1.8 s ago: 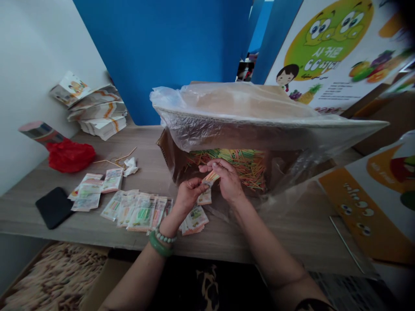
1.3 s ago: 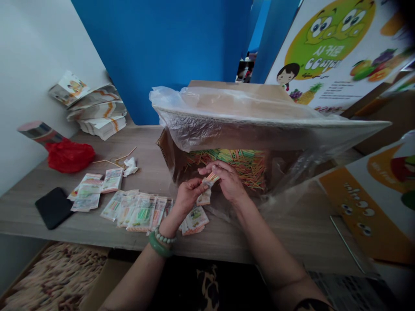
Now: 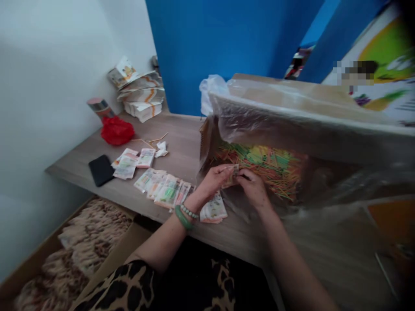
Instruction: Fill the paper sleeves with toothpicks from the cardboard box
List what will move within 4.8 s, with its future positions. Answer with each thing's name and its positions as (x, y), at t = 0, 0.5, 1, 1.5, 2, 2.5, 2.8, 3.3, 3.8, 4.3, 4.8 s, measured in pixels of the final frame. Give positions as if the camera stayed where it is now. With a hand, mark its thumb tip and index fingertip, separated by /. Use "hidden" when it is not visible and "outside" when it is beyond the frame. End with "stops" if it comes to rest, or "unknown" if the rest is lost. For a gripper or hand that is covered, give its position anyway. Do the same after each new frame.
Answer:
printed paper sleeve: (230, 175) (210, 191) (177, 204) (186, 192) hidden hidden hidden hidden hidden hidden hidden
large bunch of filled sleeves: (170, 191) (170, 191) (170, 191) (170, 191) (175, 193) (164, 204) (166, 206) (174, 203) (175, 206) (91, 253) (45, 266)
left hand: (235, 170)/(238, 170) (206, 188)/(211, 190) (177, 204)/(178, 204) (162, 185)/(154, 189) (173, 192)/(165, 183) (162, 215)/(156, 195) (163, 220)/(162, 196) (174, 223)/(166, 193) (169, 220)/(170, 197) (92, 275)/(93, 245) (46, 276)/(53, 262)
right hand: (233, 177)/(234, 180) (205, 197)/(202, 191) (175, 215)/(173, 209) (179, 197)/(185, 200) (177, 200)/(184, 196) (173, 211)/(178, 198) (170, 216)/(173, 198) (170, 217)/(175, 196) (173, 219)/(175, 197) (84, 268)/(92, 245) unknown

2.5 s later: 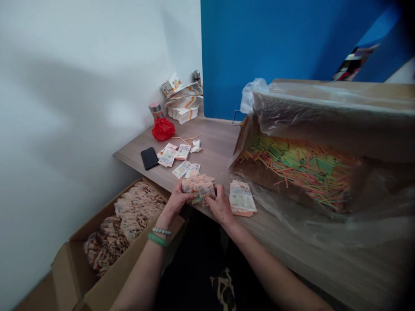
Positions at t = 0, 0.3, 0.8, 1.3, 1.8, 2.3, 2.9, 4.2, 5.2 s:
large bunch of filled sleeves: (198, 188) (200, 190) (207, 189) (207, 192) (142, 214) (108, 221) (112, 219) hidden hidden
small bunch of filled sleeves: (186, 170) (186, 170) (186, 170) (186, 170) (186, 170) (186, 170) (186, 170) (187, 172) (112, 239)
left hand: (198, 195)/(193, 179) (199, 199)/(197, 181) (206, 206)/(200, 179) (202, 202)/(203, 184) (144, 228)/(145, 208) (108, 228)/(112, 220) (108, 224)/(109, 214) (183, 173)/(184, 173) (116, 240)/(118, 238)
right hand: (205, 196)/(210, 186) (204, 198)/(207, 184) (204, 199)/(209, 183) (206, 202)/(207, 184) (139, 222)/(144, 208) unknown

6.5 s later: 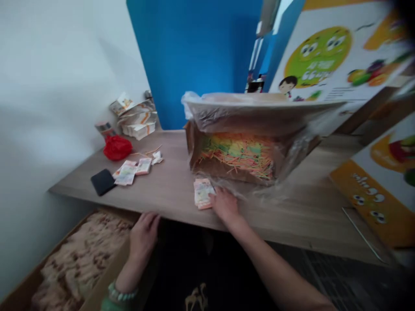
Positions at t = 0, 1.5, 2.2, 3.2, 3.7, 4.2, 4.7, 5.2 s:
printed paper sleeve: (204, 192) (216, 176) (227, 167) (201, 195) (215, 192) (226, 187) (208, 186) (210, 188)
left hand: (157, 216)/(158, 215) (204, 183)/(204, 184) (211, 178)/(209, 177) (202, 188)/(205, 186) (216, 192)/(217, 196) (222, 188)/(230, 186) (215, 183)/(215, 182) (215, 186)/(214, 188)
right hand: (211, 194)/(212, 193) (220, 178)/(220, 187) (230, 165)/(230, 165) (260, 155)/(258, 155) (224, 178)/(225, 181) unknown

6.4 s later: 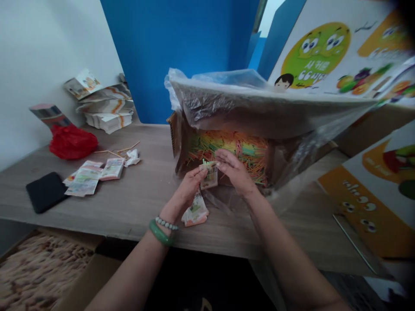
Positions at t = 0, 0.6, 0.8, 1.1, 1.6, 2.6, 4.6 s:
printed paper sleeve: (209, 175) (186, 193) (177, 202) (170, 206) (156, 203) (151, 201) (151, 201)
printed paper sleeve: hidden hidden hidden (194, 202) (202, 199) (182, 195) (202, 202)
left hand: (211, 171)/(216, 169) (193, 181)/(194, 182) (183, 190)/(185, 192) (173, 192)/(174, 194) (161, 187)/(161, 188) (183, 184)/(185, 184) (208, 204)/(203, 203)
right hand: (215, 168)/(211, 158) (201, 196)/(202, 197) (197, 206)/(198, 200) (205, 200)/(201, 203) (205, 196)/(202, 200) (192, 148)/(189, 148) (212, 193)/(214, 193)

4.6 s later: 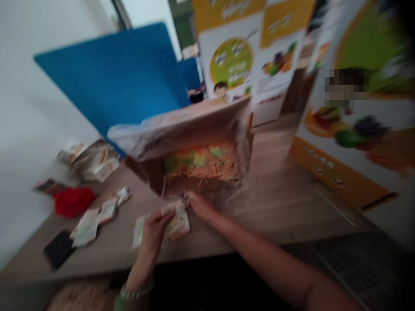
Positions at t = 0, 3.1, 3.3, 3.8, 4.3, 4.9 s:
printed paper sleeve: (174, 218) (192, 209) (188, 215) (159, 221) (139, 234) (136, 247)
bunch of colored toothpicks: (186, 200) (194, 200) (184, 203) (161, 209) hidden hidden
left hand: (174, 219)/(175, 219) (202, 204)/(200, 203) (192, 209)/(192, 205) (166, 213)/(170, 212) (146, 223)/(150, 221) (132, 239)/(139, 237)
right hand: (185, 206)/(186, 205) (201, 198)/(200, 202) (189, 198)/(188, 200) (175, 176)/(175, 178) (148, 219)/(149, 218) (150, 250)/(151, 254)

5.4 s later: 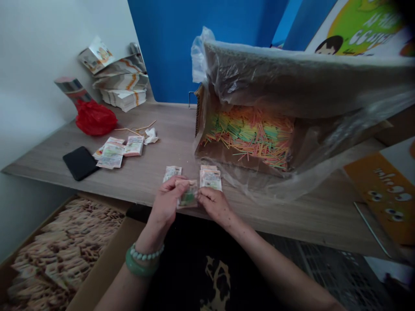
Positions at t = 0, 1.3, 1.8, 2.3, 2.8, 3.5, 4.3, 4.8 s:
printed paper sleeve: (187, 194) (168, 178) stops
printed paper sleeve: (211, 179) (213, 174) (207, 172) (205, 173) (244, 178) (233, 188) (255, 183) (258, 185)
bunch of colored toothpicks: hidden hidden hidden (237, 128) (242, 175) (245, 176) (248, 176) hidden
left hand: (187, 181)/(185, 184) (217, 168)/(214, 166) (211, 171)/(208, 166) (209, 169)/(208, 167) (240, 179)/(245, 182) (235, 183)/(232, 188) (250, 184)/(253, 186) (249, 185)/(256, 187)
right hand: (199, 194)/(196, 199) (215, 172)/(211, 170) (230, 134)/(228, 134) (235, 133)/(234, 130) (232, 177)/(229, 173) (233, 156)/(233, 156) (243, 178)/(241, 178) (237, 178)/(232, 173)

